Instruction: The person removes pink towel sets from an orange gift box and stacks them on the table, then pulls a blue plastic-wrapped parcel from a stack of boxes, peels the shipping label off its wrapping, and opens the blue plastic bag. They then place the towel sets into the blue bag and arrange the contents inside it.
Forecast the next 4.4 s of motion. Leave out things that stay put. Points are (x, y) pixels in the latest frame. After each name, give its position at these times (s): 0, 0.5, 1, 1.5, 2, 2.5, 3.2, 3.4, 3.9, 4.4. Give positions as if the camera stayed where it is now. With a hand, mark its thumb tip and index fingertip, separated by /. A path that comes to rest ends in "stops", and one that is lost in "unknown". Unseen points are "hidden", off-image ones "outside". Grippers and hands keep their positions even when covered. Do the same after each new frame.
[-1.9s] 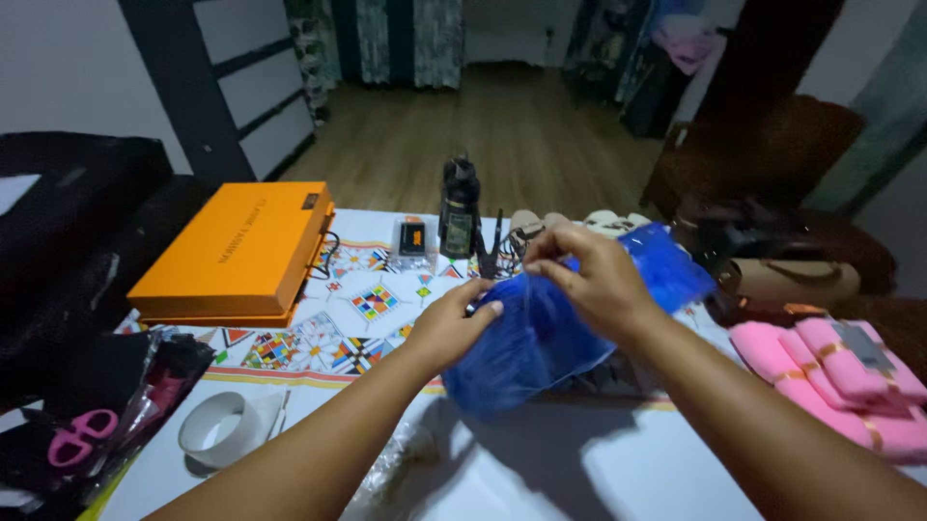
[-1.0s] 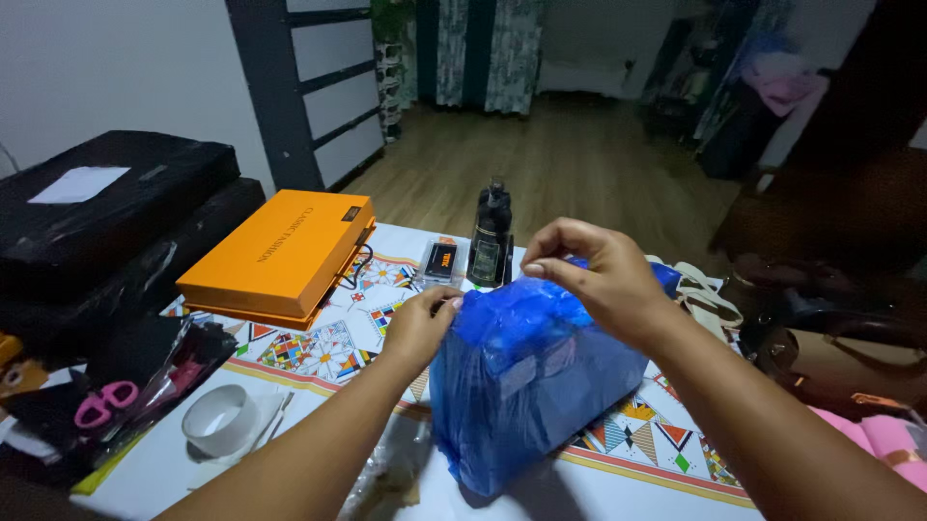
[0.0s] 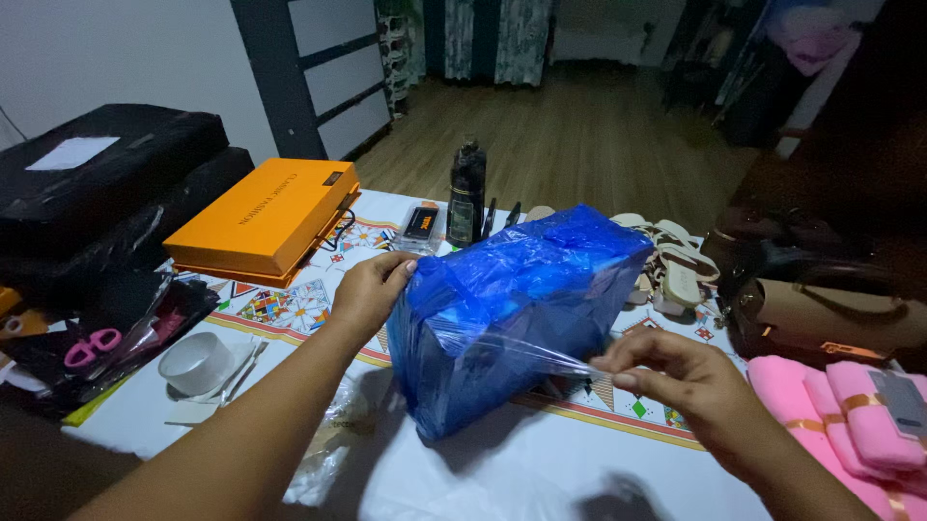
blue plastic-wrapped parcel: (510, 316) (511, 314) (519, 312) (523, 308) (520, 304) (530, 302) (518, 311) stops
clear tape strip: (529, 355) (583, 365) (603, 372) (597, 368) (636, 392) (652, 356) (428, 369) (347, 390) (336, 410) (335, 405)
left hand: (414, 266)/(417, 264) (418, 266)/(423, 263) (438, 260)/(433, 245) (512, 321)/(508, 280) (506, 314)/(506, 283) (525, 311)/(520, 278) (355, 368)/(370, 358) (296, 394)/(307, 378) (311, 415)/(292, 408) (298, 420)/(273, 394)
right hand: (623, 380)/(616, 377) (683, 375)/(678, 379) (701, 374)/(693, 374) (690, 388)/(684, 390) (741, 395)/(733, 394) (741, 330)/(732, 322) (512, 338)/(504, 331) (430, 381)/(422, 368) (379, 408)/(375, 405) (372, 404)/(405, 389)

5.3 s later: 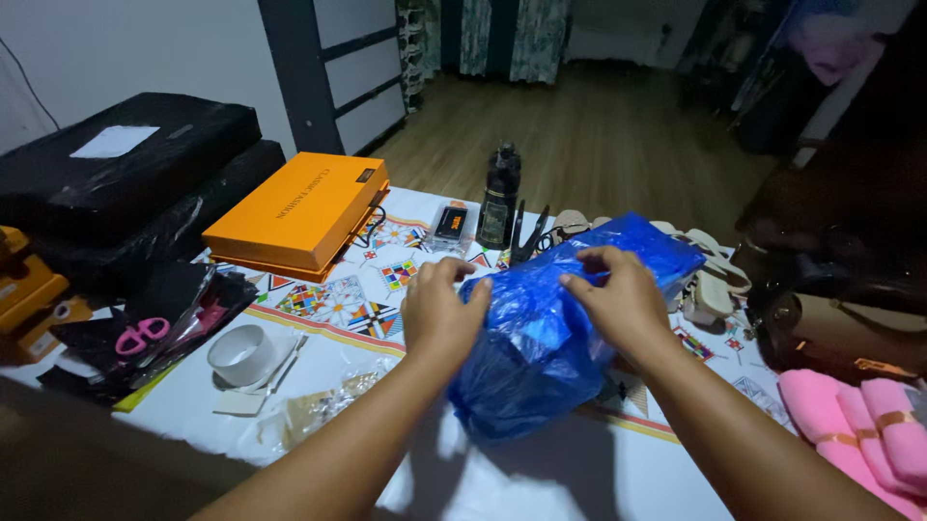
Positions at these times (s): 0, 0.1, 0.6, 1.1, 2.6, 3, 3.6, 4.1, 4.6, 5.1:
blue plastic-wrapped parcel: (558, 327) (559, 326) (566, 321) (568, 322) (566, 331) (568, 329) (569, 326) (573, 324) (579, 333) (605, 350)
left hand: (488, 284)/(467, 273) (507, 274)/(486, 264) (512, 290)/(505, 285) (523, 298)/(516, 296) (515, 311)/(510, 300) (514, 309)/(506, 302) (552, 318)/(493, 268) (561, 349)/(489, 271) (575, 372)/(510, 285) (607, 407)/(547, 301)
right hand: (561, 277)/(580, 257) (554, 275)/(574, 259) (535, 261)/(534, 247) (541, 267)/(530, 259) (515, 281)/(529, 263) (527, 269)/(542, 266) (528, 273)/(519, 262) (516, 274)/(521, 263) (535, 262)/(545, 267) (577, 302)/(583, 295)

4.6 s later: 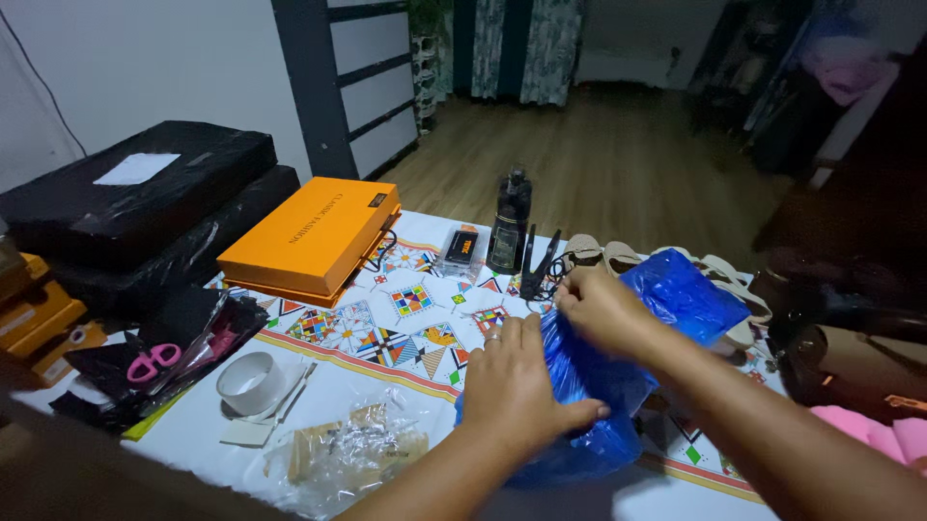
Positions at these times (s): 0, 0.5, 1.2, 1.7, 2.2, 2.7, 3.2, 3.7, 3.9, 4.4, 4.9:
blue plastic-wrapped parcel: (601, 369) (631, 389) (609, 396) (604, 394) (599, 399) (601, 394) (600, 395) stops
left hand: (600, 416)/(530, 320) (635, 456)/(569, 340) (560, 470)/(553, 425) (548, 461)/(542, 452) (538, 469)/(541, 457) (540, 466)/(539, 457) (536, 466)/(543, 450) (534, 465)/(541, 449) (534, 469)/(539, 452) (535, 466)/(535, 455) (534, 470)/(532, 459)
right hand: (555, 294)/(564, 299) (600, 339)/(605, 330) (581, 436)/(583, 441) (575, 462)/(577, 459) (568, 460)/(583, 464) (581, 458)/(591, 460) (562, 443)/(575, 447) (571, 440)/(583, 450) (568, 434)/(579, 440) (563, 430)/(578, 438) (598, 449)/(617, 432)

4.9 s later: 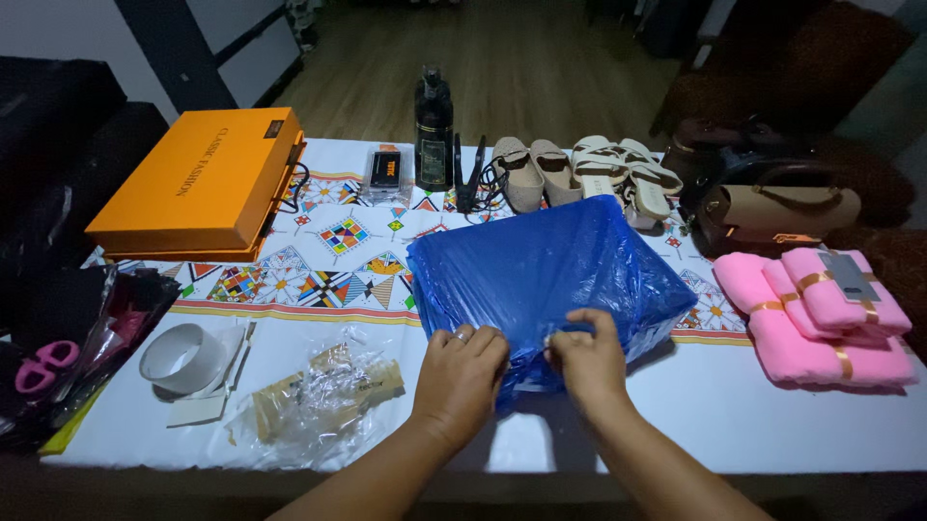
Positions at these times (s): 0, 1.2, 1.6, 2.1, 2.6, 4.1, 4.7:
blue plastic-wrapped parcel: (545, 287) (558, 300) (571, 304) (582, 312) (598, 316) (485, 236) (489, 231)
clear tape strip: (542, 352) (579, 434) (580, 423) (583, 443) (612, 425) (508, 145) (520, 173)
left hand: (504, 367)/(501, 357) (528, 385)/(534, 353) (555, 416)/(550, 406) (532, 379)/(525, 374) (542, 363)/(532, 362) (465, 129)/(457, 166) (444, 157)/(440, 171)
right hand: (554, 335)/(568, 316) (596, 472)/(596, 447) (599, 451)/(591, 426) (635, 483)/(613, 452) (651, 446)/(624, 417) (549, 144)/(531, 134) (562, 191)/(536, 182)

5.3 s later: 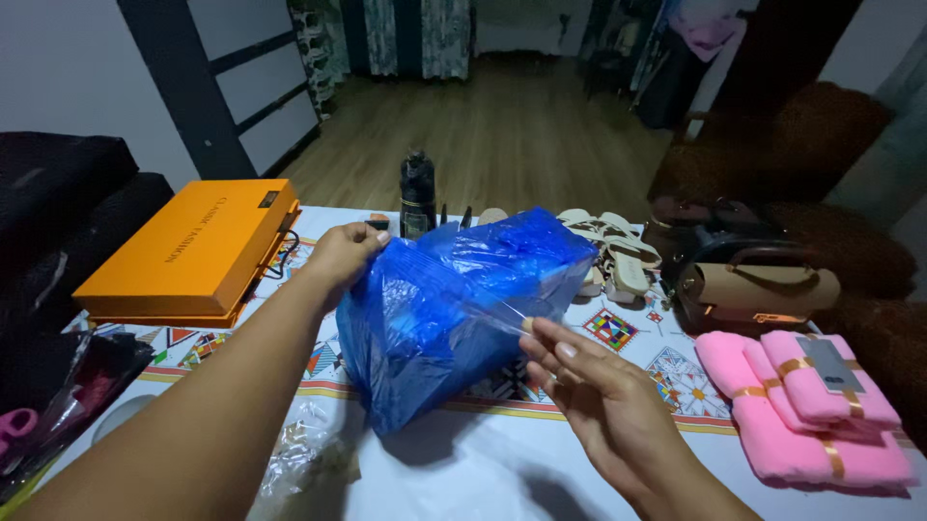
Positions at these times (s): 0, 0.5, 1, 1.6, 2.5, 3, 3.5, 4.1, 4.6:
clear tape strip: (497, 314) (576, 373) (585, 356) (584, 354) (671, 406) (639, 345) (489, 384) (236, 482) (234, 488)
left hand: (387, 236)/(387, 247) (333, 230)/(333, 240) (375, 225)/(361, 221) (464, 301)/(447, 297) (410, 259)/(394, 262) (437, 252)/(420, 245) (310, 326)/(307, 322) (201, 437)/(202, 436) (230, 492)/(233, 471)
right hand: (573, 349)/(543, 327) (654, 412)/(618, 396) (676, 377)/(644, 369) (665, 372)/(641, 364) (718, 424)/(704, 415) (677, 341)/(649, 331) (526, 373)/(500, 359) (265, 486)/(261, 451) outside

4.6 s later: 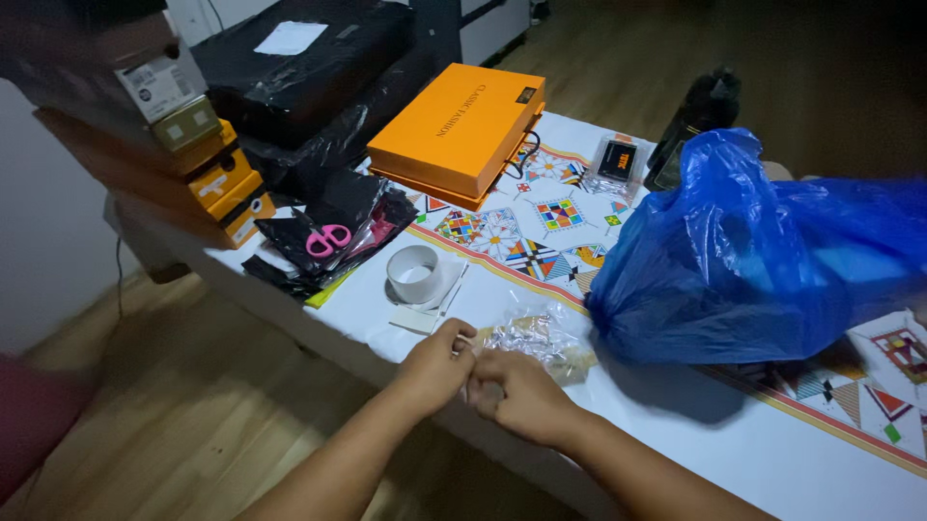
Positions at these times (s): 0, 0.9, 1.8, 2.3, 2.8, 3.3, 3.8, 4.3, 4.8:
blue plastic-wrapped parcel: (753, 263) (753, 263) (763, 266) (753, 262) (790, 300) (753, 330) (754, 333) (715, 322) (719, 321)
clear tape strip: (478, 352) (538, 333) hidden hidden hidden hidden hidden hidden hidden
left hand: (468, 352)/(468, 337) (495, 323)/(483, 284) (849, 185)/(829, 147) (869, 288)/(848, 228) (904, 374)/(918, 320) (809, 456)/(833, 407) (866, 401)/(875, 360) (813, 334)/(826, 312) (805, 338)/(823, 318)
right hand: (479, 405)/(478, 395) (603, 329)/(589, 320) (846, 205)/(891, 179) (869, 208)/(887, 196) outside (894, 392)/(921, 390) (889, 418)/(909, 420) (865, 372)/(858, 345) (880, 364)/(886, 350)

